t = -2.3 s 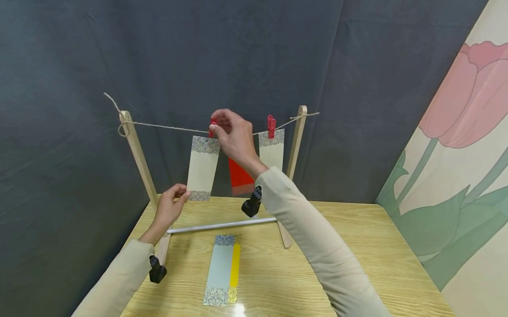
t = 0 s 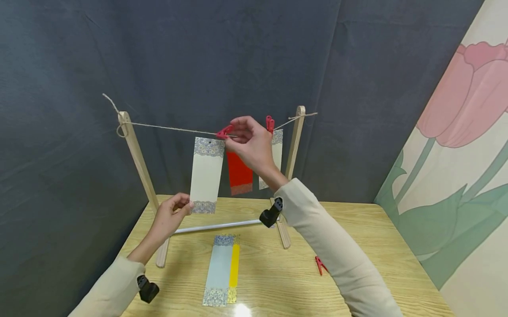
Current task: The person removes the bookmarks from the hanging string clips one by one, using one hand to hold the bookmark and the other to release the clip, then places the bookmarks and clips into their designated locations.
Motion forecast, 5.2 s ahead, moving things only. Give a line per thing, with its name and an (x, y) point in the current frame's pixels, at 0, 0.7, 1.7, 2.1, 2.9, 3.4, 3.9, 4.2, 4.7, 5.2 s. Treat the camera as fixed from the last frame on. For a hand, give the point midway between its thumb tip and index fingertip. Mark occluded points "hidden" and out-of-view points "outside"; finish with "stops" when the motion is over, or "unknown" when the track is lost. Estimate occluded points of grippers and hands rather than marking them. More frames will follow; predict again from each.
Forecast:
cream bookmark with patterned ends: (206, 175) (208, 179) (207, 185) (206, 189) (206, 196) (202, 198) (204, 203) (205, 205) (207, 211) (209, 217)
red plastic clothespin: (225, 133) (232, 137) (247, 145) (256, 149) (273, 161) (286, 169) (292, 180) (296, 186) (305, 194) (312, 204)
left hand: (199, 203) (201, 207) (201, 215) (201, 219) (201, 225) (198, 228) (199, 230) (199, 231) (202, 237) (204, 243)
right hand: (234, 131) (244, 136) (259, 148) (269, 153) (286, 165) (299, 172) (306, 185) (309, 191) (317, 202) (324, 212)

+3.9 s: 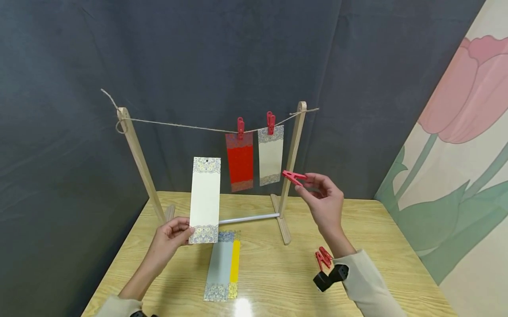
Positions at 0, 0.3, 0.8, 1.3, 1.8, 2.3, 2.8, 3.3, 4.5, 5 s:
cream bookmark with patterned ends: (205, 200) (205, 201) (208, 208) (209, 214) (210, 223) (211, 234) (212, 239) (214, 246) (215, 259) (215, 261)
red plastic clothespin: (293, 177) (297, 182) (306, 191) (313, 201) (319, 211) (325, 222) (328, 228) (328, 237) (336, 249) (338, 254)
left hand: (200, 226) (200, 228) (202, 233) (204, 240) (204, 247) (205, 256) (206, 261) (208, 268) (209, 279) (208, 282)
right hand: (307, 181) (310, 188) (318, 199) (325, 209) (331, 219) (337, 229) (339, 235) (339, 244) (345, 256) (347, 260)

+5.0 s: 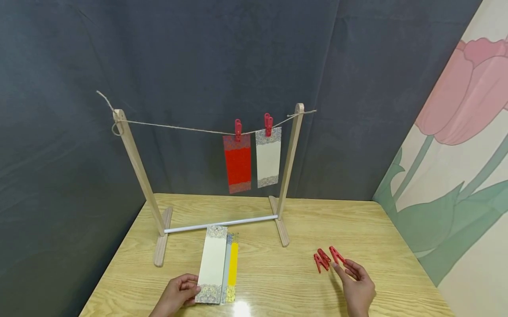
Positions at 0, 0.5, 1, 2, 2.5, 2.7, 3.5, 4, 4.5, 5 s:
red plastic clothespin: (337, 255) (338, 258) (339, 262) (337, 266) stops
left hand: (206, 285) (207, 286) (207, 288) (206, 292) (206, 292) (206, 292) (206, 290) (204, 284) (203, 275) (201, 266)
right hand: (345, 261) (348, 264) (350, 269) (348, 274) (347, 275) (347, 275) (349, 274) (352, 270) (349, 260) (346, 251)

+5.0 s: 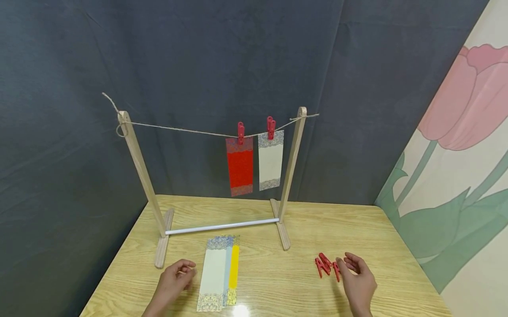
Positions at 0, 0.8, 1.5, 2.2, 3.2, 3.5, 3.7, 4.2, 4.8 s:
left hand: (202, 268) (199, 257) (196, 248) (201, 239) (204, 224) (205, 220) (206, 216) (208, 209) (215, 203)
right hand: (348, 255) (339, 242) (334, 235) (323, 225) (308, 205) (306, 200) (305, 196) (299, 185) (292, 172)

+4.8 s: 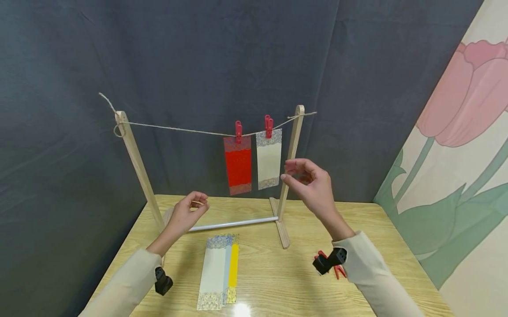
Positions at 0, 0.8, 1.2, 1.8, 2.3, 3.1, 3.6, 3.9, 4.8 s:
left hand: (214, 202) (220, 195) (224, 192) (225, 190) (227, 189) (231, 189) (234, 188) stops
right hand: (290, 171) (281, 151) (278, 144) (272, 135) (265, 131) (252, 128) (250, 126) (249, 126) (243, 126)

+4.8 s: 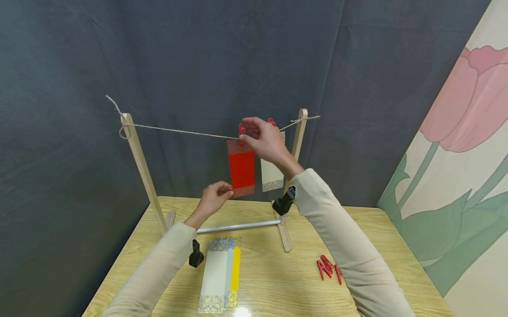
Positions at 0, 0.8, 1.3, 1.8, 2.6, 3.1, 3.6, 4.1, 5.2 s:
red bookmark with patterned ends: (242, 169) (241, 170) (239, 170) (238, 169) (235, 169) (234, 168) (233, 169) (231, 170) (231, 174)
red plastic clothespin: (241, 134) (242, 134) (242, 135) (242, 134) (242, 134) (243, 131) (244, 130) (246, 129) (257, 133)
left hand: (239, 191) (240, 192) (236, 192) (232, 190) (230, 190) (228, 190) (226, 191) (224, 193) (225, 200)
right hand: (247, 129) (246, 127) (247, 127) (247, 128) (248, 128) (249, 127) (250, 125) (253, 125) (265, 127)

